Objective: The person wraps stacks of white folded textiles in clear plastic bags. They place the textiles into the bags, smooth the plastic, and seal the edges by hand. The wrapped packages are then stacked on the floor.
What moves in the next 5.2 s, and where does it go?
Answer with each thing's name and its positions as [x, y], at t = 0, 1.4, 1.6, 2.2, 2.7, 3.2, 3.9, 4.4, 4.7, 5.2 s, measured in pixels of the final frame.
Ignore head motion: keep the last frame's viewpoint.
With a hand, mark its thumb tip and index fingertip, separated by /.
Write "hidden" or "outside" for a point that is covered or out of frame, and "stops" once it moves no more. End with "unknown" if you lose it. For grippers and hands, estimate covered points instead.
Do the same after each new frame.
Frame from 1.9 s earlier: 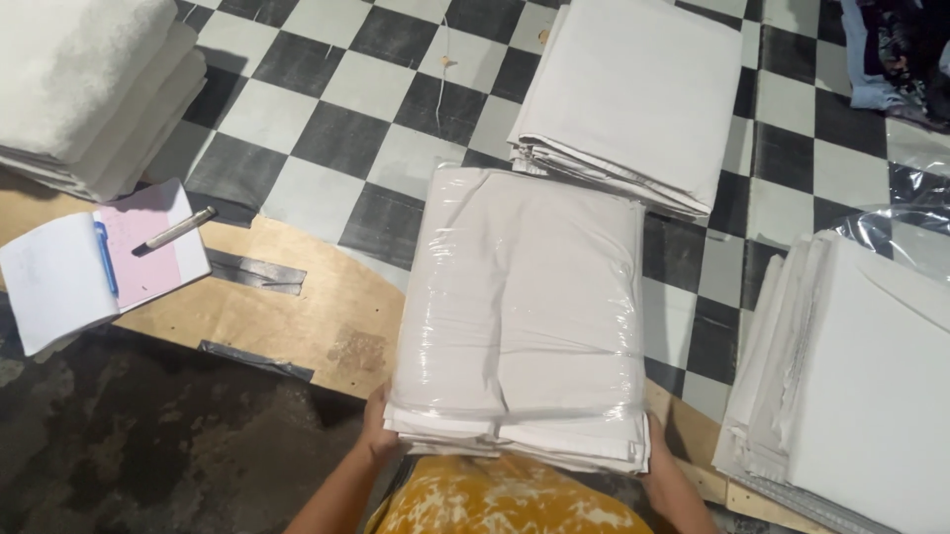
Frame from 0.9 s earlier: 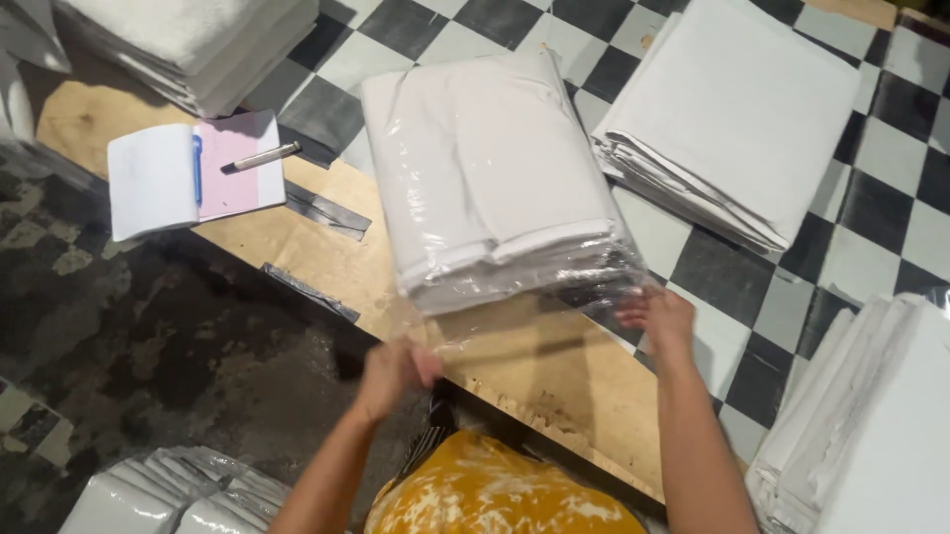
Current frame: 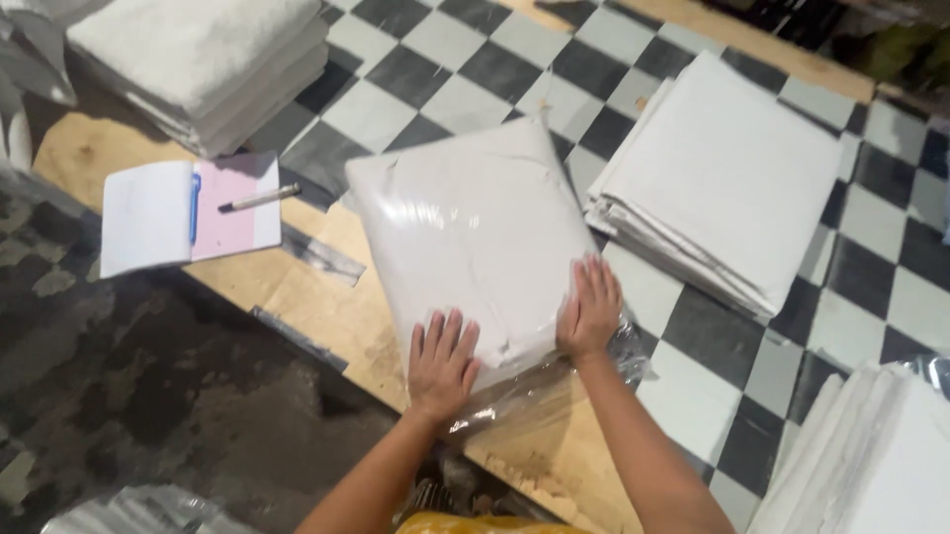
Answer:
white folded textiles wrapped in clear plastic: [475, 245] [528, 268] [523, 261] [518, 262] [524, 261] [523, 262] [530, 261] stops
left hand: [480, 356]/[473, 320] [620, 363]/[627, 374] [592, 299]/[602, 315] [574, 297]/[583, 322] [603, 400]/[625, 393] [621, 395]/[603, 378] [663, 392]/[610, 401] [669, 399]/[649, 348] [672, 402]/[651, 358] [666, 386]/[646, 368]
right hand: [574, 295]/[580, 261] [644, 410]/[660, 406] [607, 377]/[613, 376] [626, 436]/[634, 410] [606, 395]/[609, 393] [643, 385]/[645, 377] [608, 402]/[609, 395] [604, 391]/[644, 371] [642, 387]/[640, 375] [616, 377]/[648, 368]

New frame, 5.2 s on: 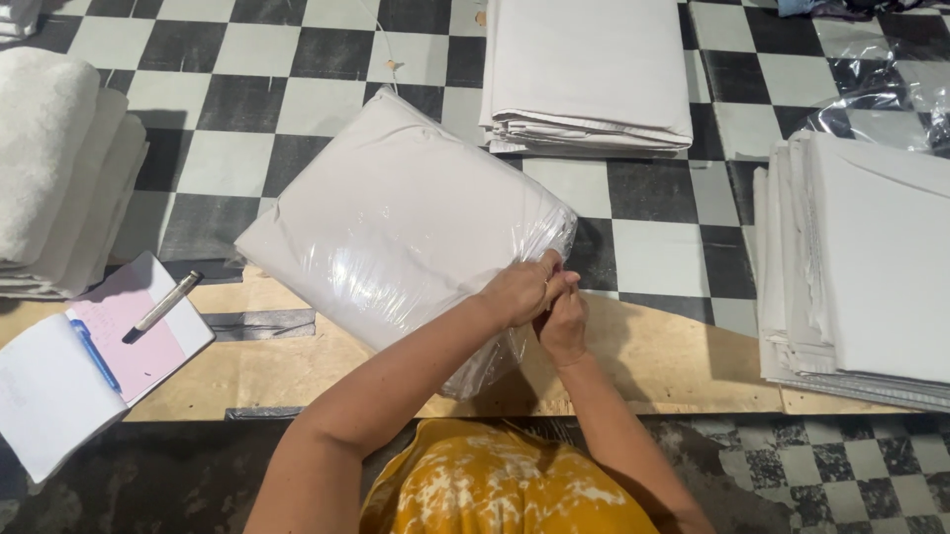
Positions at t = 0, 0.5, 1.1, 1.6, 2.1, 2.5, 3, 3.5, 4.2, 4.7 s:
white folded textiles wrapped in clear plastic: [407, 233] [409, 230] [406, 226] [408, 224] [406, 230] [408, 230] [406, 229] [402, 242] [387, 251] [492, 173]
left hand: [574, 276]/[556, 268] [564, 306]/[547, 303] [543, 312]/[535, 316] [544, 315]/[552, 310] [546, 300]/[545, 302] [536, 326]/[549, 295] [539, 303]/[539, 290] [494, 282]/[489, 281] [304, 295]/[260, 287] [402, 282]/[377, 258]
right hand: [536, 289]/[557, 267] [562, 304]/[567, 297] [549, 267]/[553, 267] [564, 317]/[568, 315] [560, 305]/[561, 296] [555, 305]/[552, 293] [549, 307]/[540, 294] [533, 313]/[530, 308] [551, 196]/[518, 213] [660, 126]/[629, 130]

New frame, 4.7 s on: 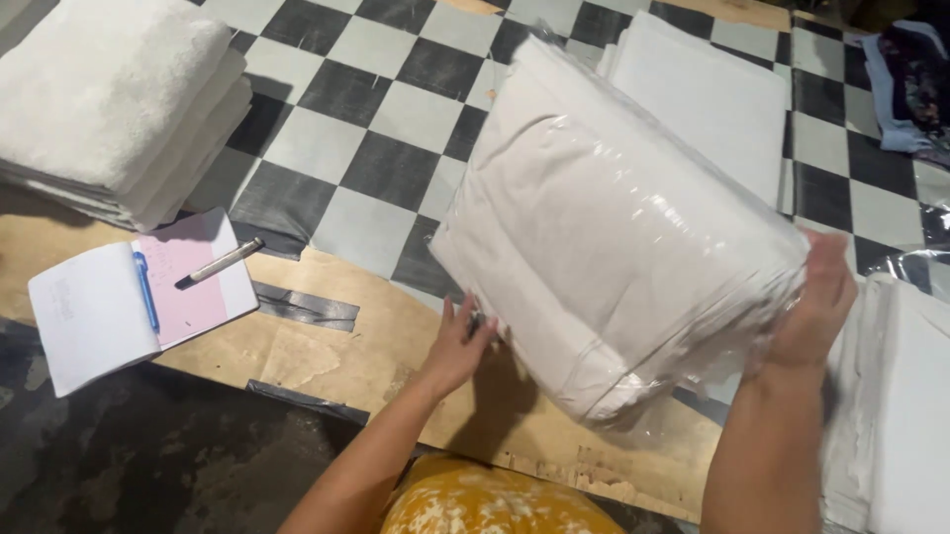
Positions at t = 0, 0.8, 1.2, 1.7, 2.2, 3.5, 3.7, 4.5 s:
white folded textiles wrapped in clear plastic: [616, 237] [435, 349] [442, 370] [434, 349] [395, 360] [402, 354] [403, 356] [378, 360]
left hand: [489, 316]/[464, 284] [335, 424]/[361, 407] [387, 490]/[381, 467] [401, 483]/[384, 446] [388, 465]/[378, 436] [423, 435]/[375, 446] [419, 437]/[373, 446] [405, 457]/[357, 465]
right hand: [826, 245]/[775, 234] [520, 261]/[507, 278] [485, 268]/[464, 289] [522, 406]/[512, 388] [472, 458]/[458, 430] [466, 468]/[465, 444] [476, 479]/[467, 467] [481, 485]/[452, 446]

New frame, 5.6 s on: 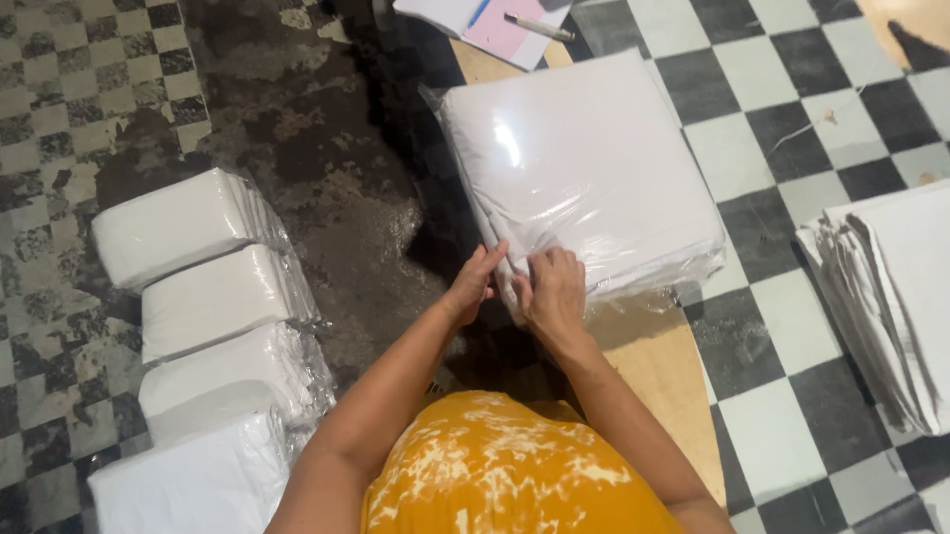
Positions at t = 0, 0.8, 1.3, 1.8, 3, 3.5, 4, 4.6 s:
white folded textiles wrapped in clear plastic: [579, 178] [584, 183] [591, 194] [583, 205] [567, 205] [512, 308] [304, 446] outside
left hand: [500, 247]/[504, 245] [498, 248]/[506, 249] [490, 260]/[496, 256] [479, 265]/[491, 260] [527, 291]/[498, 291] [452, 435]/[446, 433] outside outside
right hand: [519, 280]/[531, 261] [516, 271]/[538, 215] [511, 353]/[507, 331] [527, 332]/[539, 313] [598, 211]/[600, 211] [510, 268]/[508, 268] [251, 433]/[266, 442] outside

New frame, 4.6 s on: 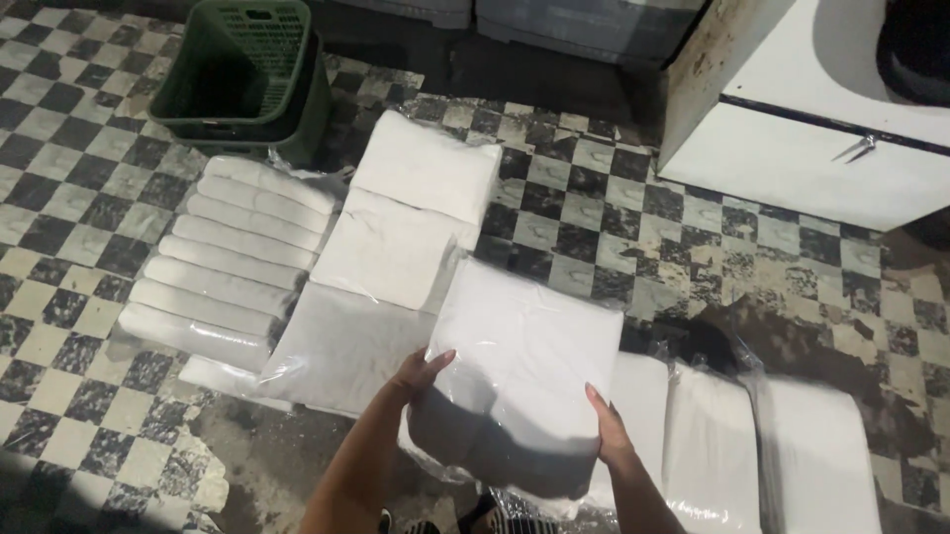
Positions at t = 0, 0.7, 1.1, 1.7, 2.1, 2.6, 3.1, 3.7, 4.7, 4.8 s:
white folded textiles wrapped in clear plastic: [517, 371] [518, 383] [512, 365] [460, 375] stops
left hand: [449, 354]/[451, 351] [451, 362]/[427, 350] [435, 359]/[418, 346] outside outside outside outside unknown
right hand: [588, 386]/[573, 381] [584, 392]/[589, 408] [569, 386]/[595, 387] outside outside outside unknown

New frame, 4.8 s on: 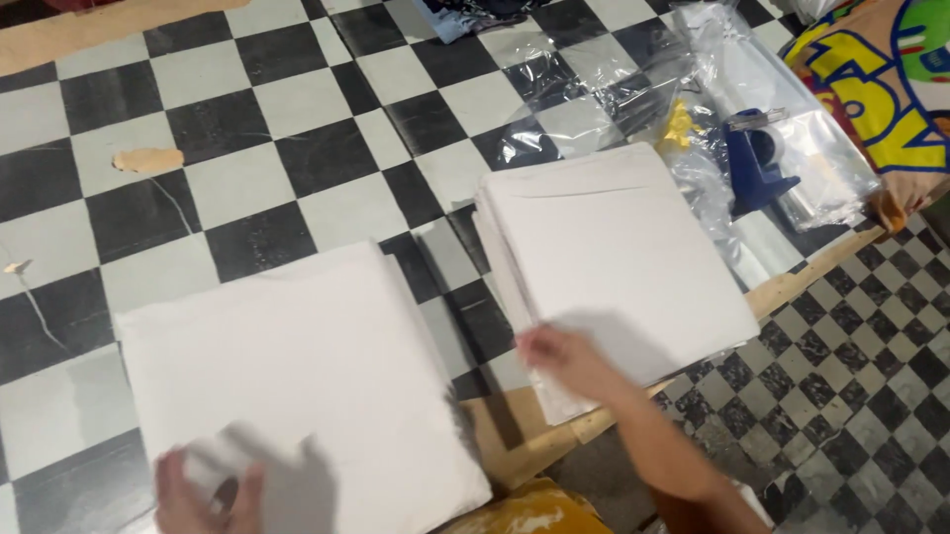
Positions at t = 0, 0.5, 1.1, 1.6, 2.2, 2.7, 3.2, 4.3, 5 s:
clear plastic bag: [586, 101] [588, 76] [643, 44] [625, 253] [607, 372] [662, 459] [679, 467] outside [487, 420]
left hand: [252, 465]/[186, 454] [473, 363]/[428, 332] [482, 357]/[440, 329] [655, 350]/[614, 272] outside outside [667, 487]/[671, 495] [530, 529]/[544, 523] [331, 421]/[313, 381]
right hand: [527, 353]/[521, 341] [634, 106]/[647, 99] [716, 62]/[711, 34] [638, 408]/[633, 373] [698, 517]/[690, 505] outside outside outside [661, 380]/[672, 369]

